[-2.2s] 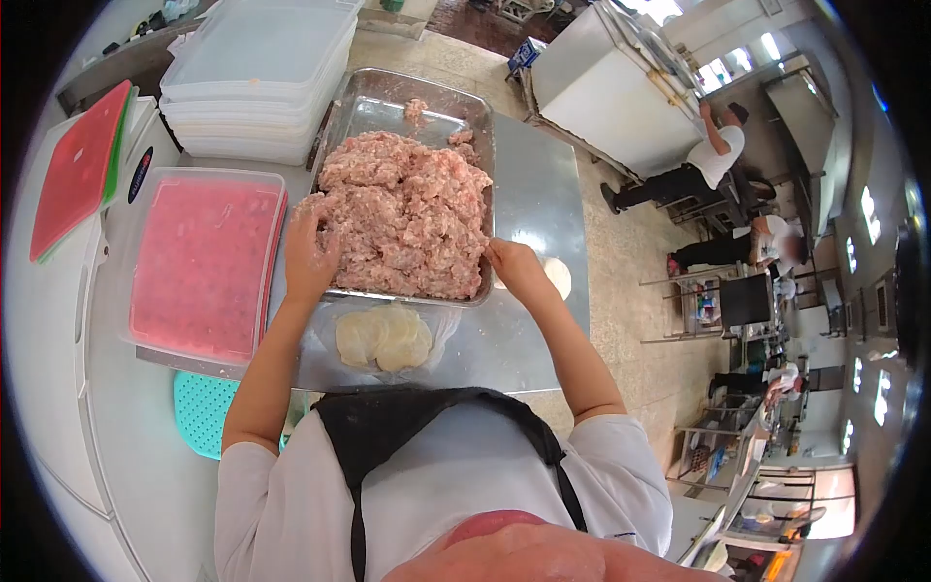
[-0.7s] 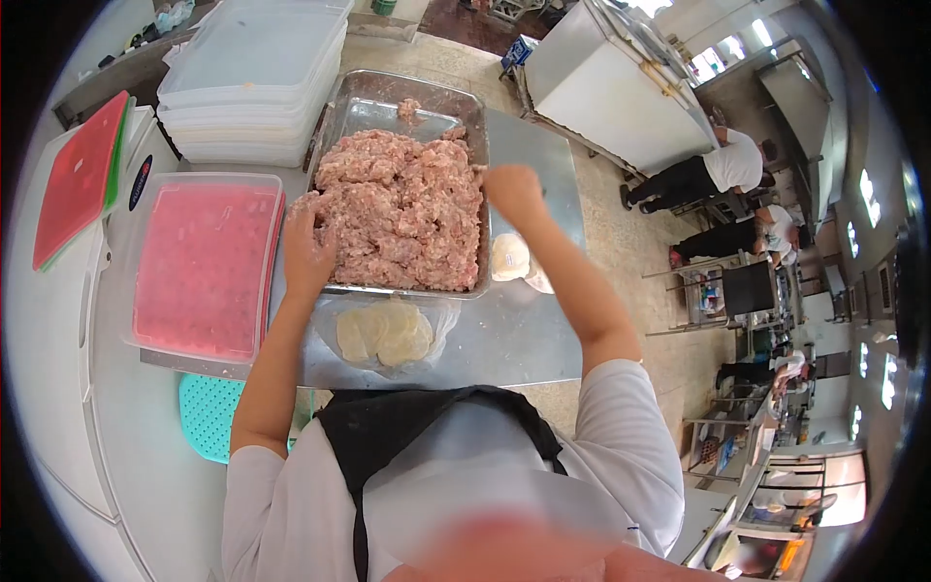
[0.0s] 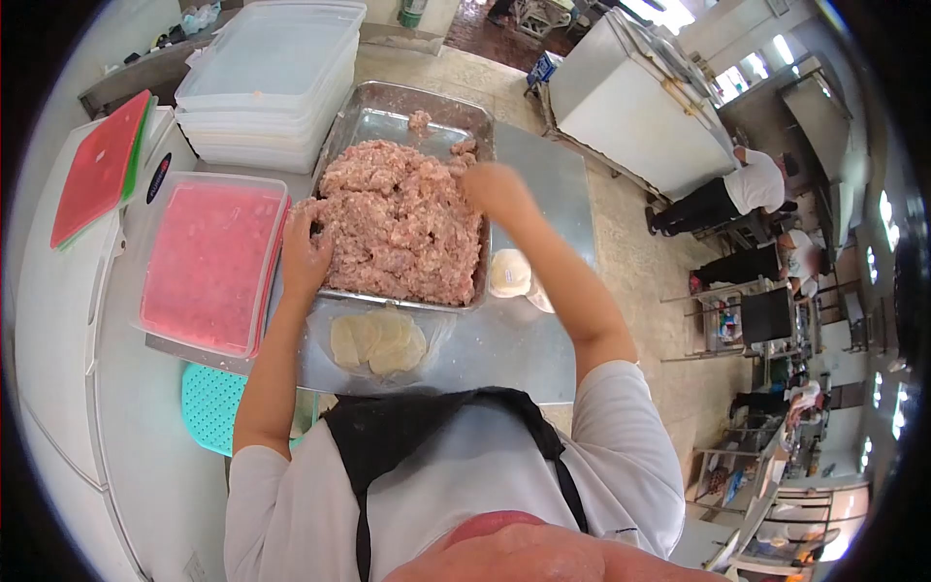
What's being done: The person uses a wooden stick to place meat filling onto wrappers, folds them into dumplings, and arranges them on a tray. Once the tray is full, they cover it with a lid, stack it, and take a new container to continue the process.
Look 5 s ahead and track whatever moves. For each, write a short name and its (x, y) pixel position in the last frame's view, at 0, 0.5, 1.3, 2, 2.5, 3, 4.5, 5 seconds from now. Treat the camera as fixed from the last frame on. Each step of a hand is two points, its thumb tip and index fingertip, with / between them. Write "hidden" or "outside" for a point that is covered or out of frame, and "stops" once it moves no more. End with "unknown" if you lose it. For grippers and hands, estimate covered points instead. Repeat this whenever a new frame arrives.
wooden stick: (455, 172) (490, 135) (465, 169) (487, 140) (449, 119) (444, 154) (476, 163) (489, 223)
right hand: (470, 184)/(472, 184) (517, 128)/(520, 131) (486, 181)/(488, 181) (509, 145)/(511, 152) (467, 127)/(461, 127) (471, 159)/(460, 162) (494, 166)/(495, 167) (503, 244)/(504, 246)

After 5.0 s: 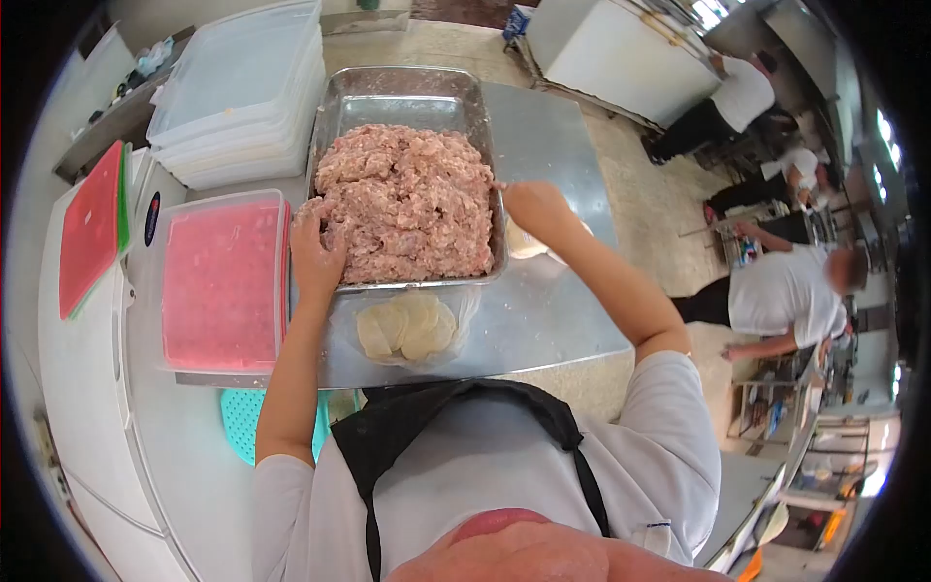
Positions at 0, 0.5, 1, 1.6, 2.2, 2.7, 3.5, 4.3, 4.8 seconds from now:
wooden stick: (495, 186) (498, 273) (483, 212) (475, 153) (492, 146) (434, 195) (473, 208) (511, 192) (502, 242)
left hand: (340, 228)/(330, 206) (333, 226)/(320, 203) (335, 228)/(320, 202) (334, 227)/(319, 201) (334, 231)/(320, 205) (326, 232)/(319, 206) (329, 225)/(317, 199) (329, 219)/(317, 202) (322, 218)/(315, 203)
right hand: (513, 205)/(515, 207) (527, 292)/(531, 296) (494, 221)/(510, 218) (483, 154)/(492, 154) (520, 136)/(526, 140) (462, 202)/(464, 206) (497, 203)/(512, 202) (534, 183)/(550, 177) (529, 224)/(543, 213)

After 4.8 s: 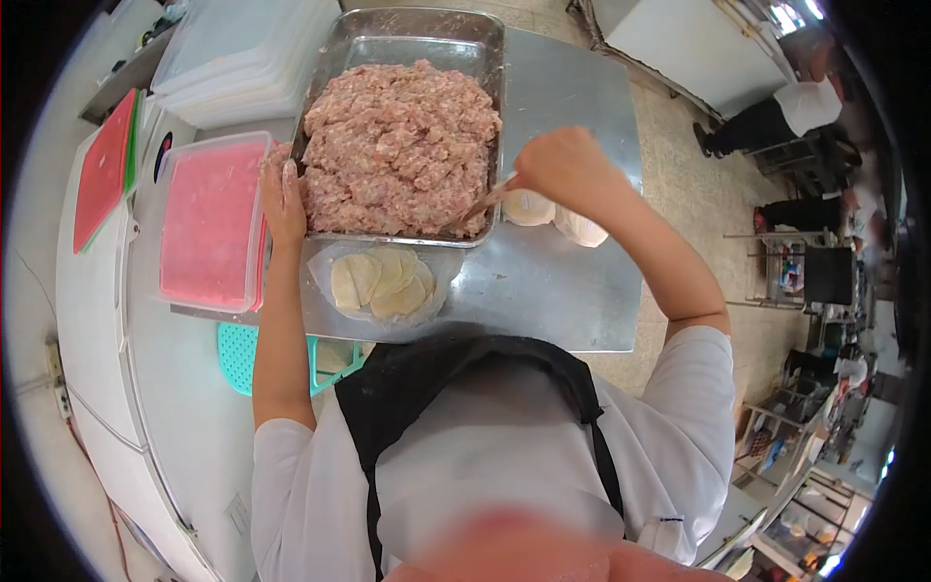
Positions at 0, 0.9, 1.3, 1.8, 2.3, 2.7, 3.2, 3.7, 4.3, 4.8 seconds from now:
wooden stick: (483, 204) (434, 105) (427, 141) (434, 199) (484, 234) (510, 215) (515, 214) (478, 220) (509, 275) (455, 304)
left hand: (291, 163)/(290, 147) (327, 273)/(321, 247) (325, 291)/(324, 268) (321, 289)/(321, 265) (359, 269)/(362, 248) (353, 262)/(354, 245) (370, 283)/(367, 262) (375, 292)/(373, 278) (356, 263)/(360, 257) (347, 241)/(353, 238)
right hand: (519, 186)/(540, 177) (475, 109)/(498, 109) (438, 204)/(442, 199) (450, 240)/(450, 254) (511, 259)/(517, 265) (553, 252)/(558, 250) (558, 249)/(555, 244) (528, 252)/(527, 243) (534, 338)/(536, 326) (485, 367)/(485, 354)

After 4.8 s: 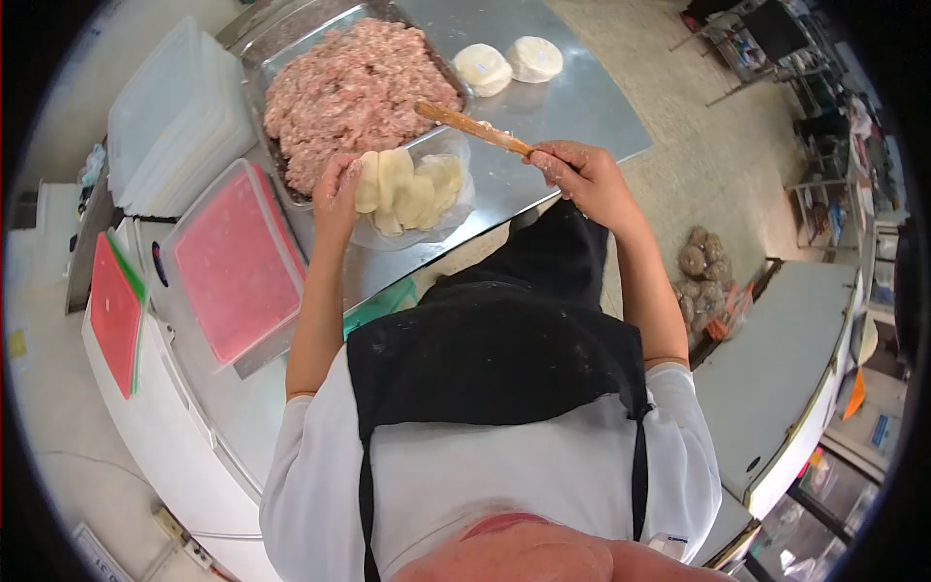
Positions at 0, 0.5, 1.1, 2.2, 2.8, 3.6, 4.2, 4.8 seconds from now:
wooden stick: (474, 128) (368, 145) (386, 129) (416, 112) (399, 80) (340, 110) (401, 89) (397, 85)
round dumpling wrapper: hidden hidden (380, 203) (390, 179) (341, 115) (308, 119) (330, 106) (313, 111)
left hand: (358, 166)/(361, 165) (344, 183)/(352, 177) (359, 197)/(361, 187) (378, 176)/(382, 164) (310, 117)/(324, 98) (249, 124)/(291, 91) (368, 114)/(357, 75) (339, 122)/(316, 102)
right hand: (534, 159)/(528, 159) (400, 180)/(400, 170) (432, 141)/(430, 136) (444, 104)/(460, 105) (413, 83)/(411, 103) (400, 98)/(388, 87) (436, 86)/(419, 80) (445, 76)/(440, 69)

